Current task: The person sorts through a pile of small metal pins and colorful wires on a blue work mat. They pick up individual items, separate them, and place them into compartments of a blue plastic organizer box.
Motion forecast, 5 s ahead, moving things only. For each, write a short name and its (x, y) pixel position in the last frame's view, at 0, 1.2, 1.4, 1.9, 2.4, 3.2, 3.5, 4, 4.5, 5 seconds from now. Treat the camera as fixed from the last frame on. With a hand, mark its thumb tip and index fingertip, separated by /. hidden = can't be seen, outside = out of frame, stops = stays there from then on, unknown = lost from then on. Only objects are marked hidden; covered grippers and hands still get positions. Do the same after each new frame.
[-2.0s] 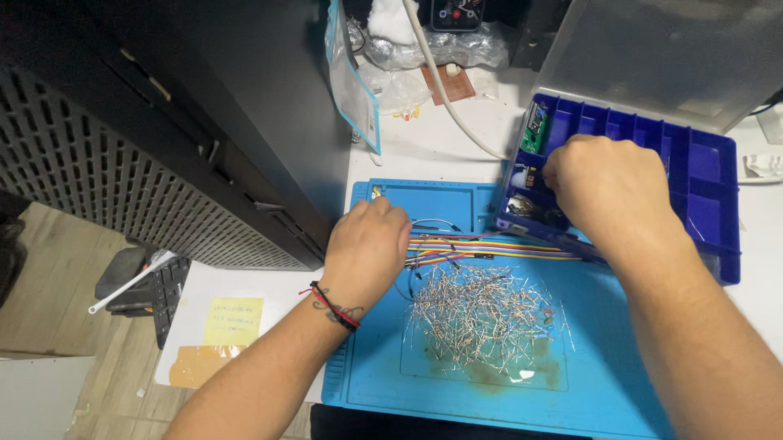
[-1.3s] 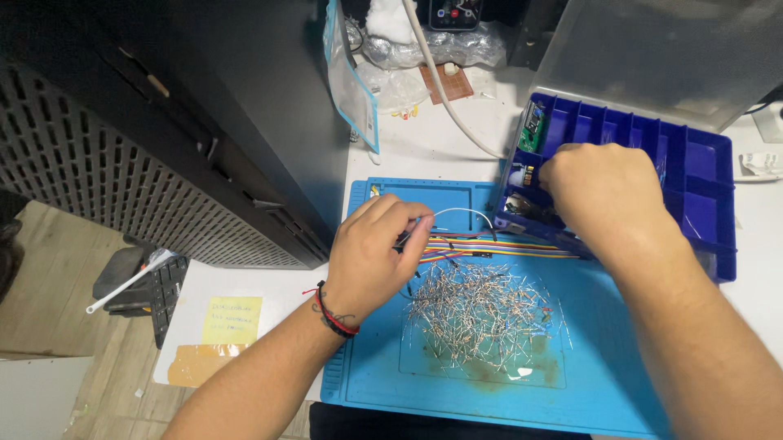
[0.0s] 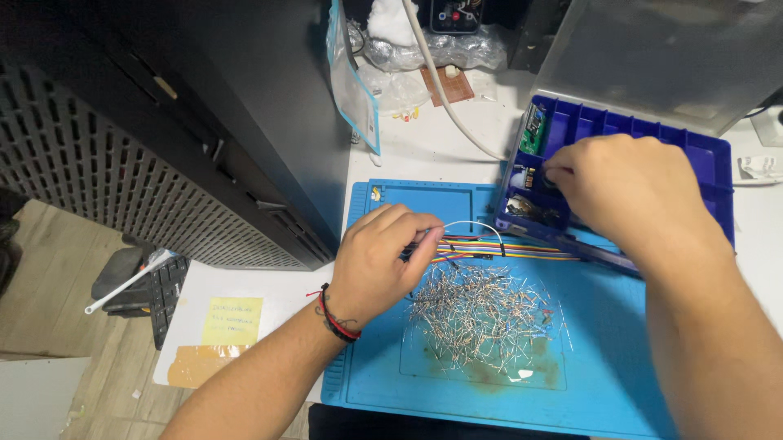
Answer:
white jumper wire: (465, 222) (475, 251) (443, 243) (455, 272) (510, 298) (485, 271) (481, 269) (486, 285) (487, 288) (487, 279)
left hand: (437, 232)/(436, 230) (452, 285)/(464, 283) (414, 232)/(436, 218) (440, 232)/(448, 221) (474, 301)/(488, 299) (469, 281)/(491, 268) (469, 280)/(487, 272) (474, 292)/(488, 289) (474, 292)/(478, 284) (473, 284)/(485, 280)
right hand: (558, 173)/(553, 171) (513, 235)/(509, 241) (477, 276)/(481, 282) (489, 343)/(480, 331) (559, 296)/(554, 289) (486, 296)/(485, 294) (492, 275)/(487, 273) (484, 286)/(484, 280) (488, 290)/(488, 290) (490, 283)/(511, 272)

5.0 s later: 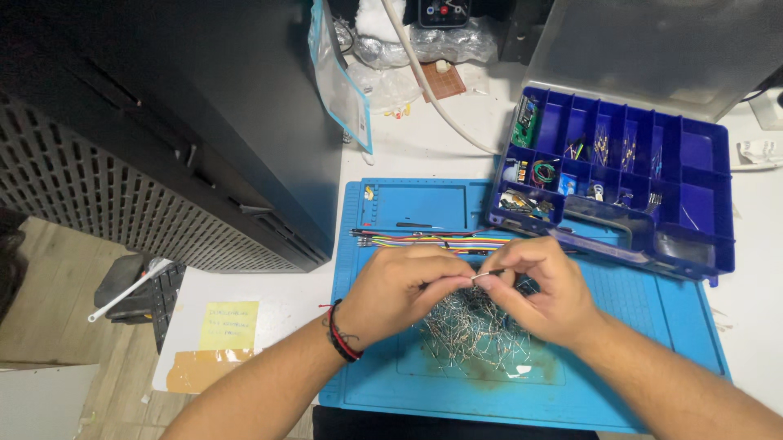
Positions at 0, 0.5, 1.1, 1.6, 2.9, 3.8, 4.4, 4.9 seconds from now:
white jumper wire: (480, 276) (467, 264) (468, 261) (471, 262) (473, 266) (471, 260) (471, 263) (467, 257)
left hand: (465, 281)/(477, 277) (462, 274)/(471, 270) (463, 271)/(472, 265) (458, 267)/(467, 261) (468, 268)/(480, 259) (453, 265)/(461, 257) (457, 267)/(462, 260) (455, 258)/(459, 247)
right hand: (483, 280)/(503, 268) (475, 263)/(462, 258) (476, 267)/(471, 257) (479, 267)/(479, 256) (485, 266)/(483, 265) (483, 256)/(477, 256) (486, 253)/(470, 253) (481, 263)/(469, 248)

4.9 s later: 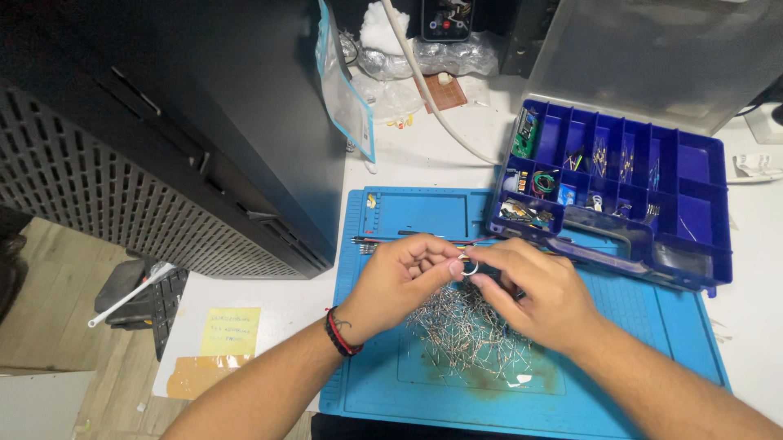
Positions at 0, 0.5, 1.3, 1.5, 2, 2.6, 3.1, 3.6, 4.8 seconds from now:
white jumper wire: (469, 265) (471, 267) (479, 251) (548, 187) (548, 176) (542, 179) (537, 181) (537, 182) (546, 183)
left hand: (457, 265)/(460, 255) (460, 272)/(464, 252) (463, 278)/(470, 251) (463, 275)/(467, 255) (460, 271)/(463, 267) (454, 265)/(459, 252) (433, 242)/(438, 228) (402, 221)/(393, 192) (415, 232)/(403, 243)
right hand: (482, 271)/(470, 256) (475, 277)/(472, 257) (488, 260)/(486, 238) (557, 195)/(557, 169) (558, 181)/(550, 168) (562, 216)/(546, 168) (533, 213)/(541, 186) (530, 216)/(540, 190) unknown

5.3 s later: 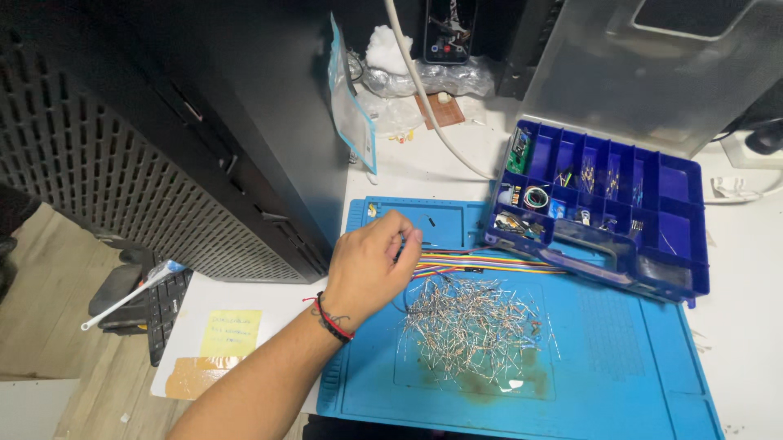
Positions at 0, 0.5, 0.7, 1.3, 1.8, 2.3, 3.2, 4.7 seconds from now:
blue-purple jumper wire: (418, 221) (425, 212) (438, 262) (492, 276) (466, 276) (469, 282) (473, 282) (470, 274)
left hand: (414, 237)/(406, 246) (420, 236)/(414, 238) (437, 256)/(433, 257) (475, 300)/(488, 297) (455, 273)/(466, 266) (459, 283)/(458, 267) (468, 289)/(474, 282) (459, 275)/(467, 267)

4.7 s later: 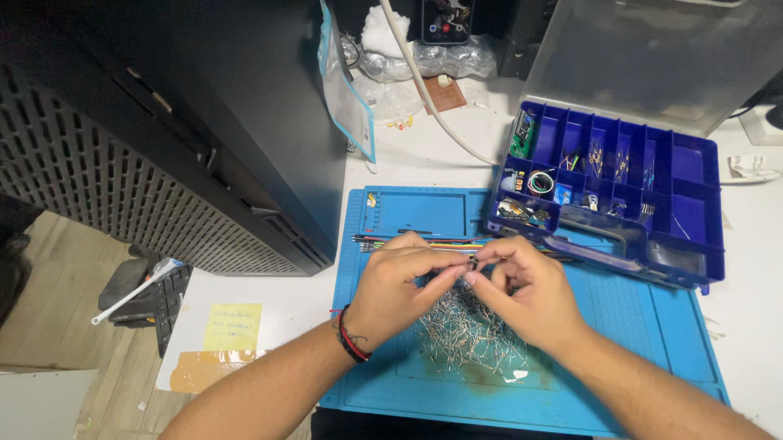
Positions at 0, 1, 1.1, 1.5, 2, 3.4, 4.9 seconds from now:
blue-purple jumper wire: (471, 264) (473, 261) (496, 243) (572, 186) hidden hidden hidden
gray jumper wire: hidden hidden hidden (408, 289) (408, 289) (448, 284) (431, 251)
left hand: (459, 266)/(467, 258) (463, 266)/(472, 249) (462, 267)/(467, 240) (437, 242)/(426, 204) (418, 222)/(410, 193) (432, 240)/(435, 228) (404, 214)/(415, 200)
right hand: (475, 281)/(481, 259) (489, 259)/(480, 255) (510, 241)/(502, 235) (593, 183)/(589, 174) (553, 182)/(555, 181) (470, 285)/(472, 283) (462, 302)/(461, 303)

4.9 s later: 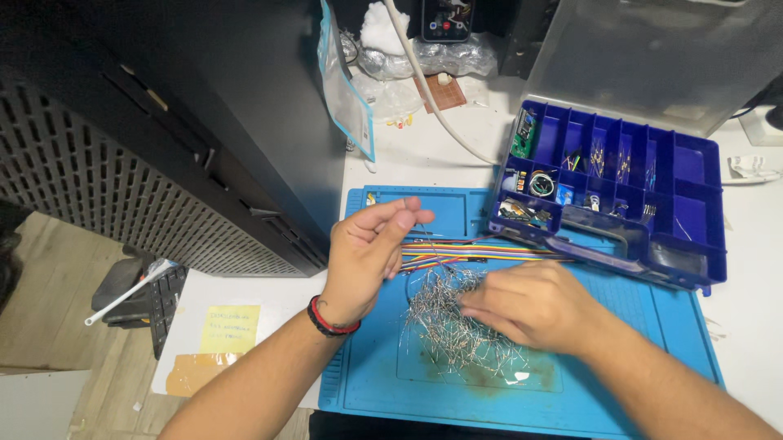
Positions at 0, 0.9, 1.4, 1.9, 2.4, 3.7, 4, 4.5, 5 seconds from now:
gray jumper wire: (434, 253) (493, 269) (460, 255) (472, 265) (474, 283) (473, 265) stops
left hand: (406, 215)/(417, 200) (474, 302)/(489, 301) (457, 255)/(464, 239) (464, 276)/(483, 266) (467, 283)/(478, 280) (460, 267)/(469, 263) (460, 267)/(467, 264) (462, 273)/(471, 269) (464, 275)/(470, 269)
right hand: (465, 305)/(465, 305) (520, 232)/(512, 234) (467, 288)/(465, 289) (478, 268)/(472, 264) (478, 280)/(478, 275) (484, 255)/(474, 258) (480, 273)/(480, 248) (474, 280)/(480, 264) (481, 264)/(475, 263)

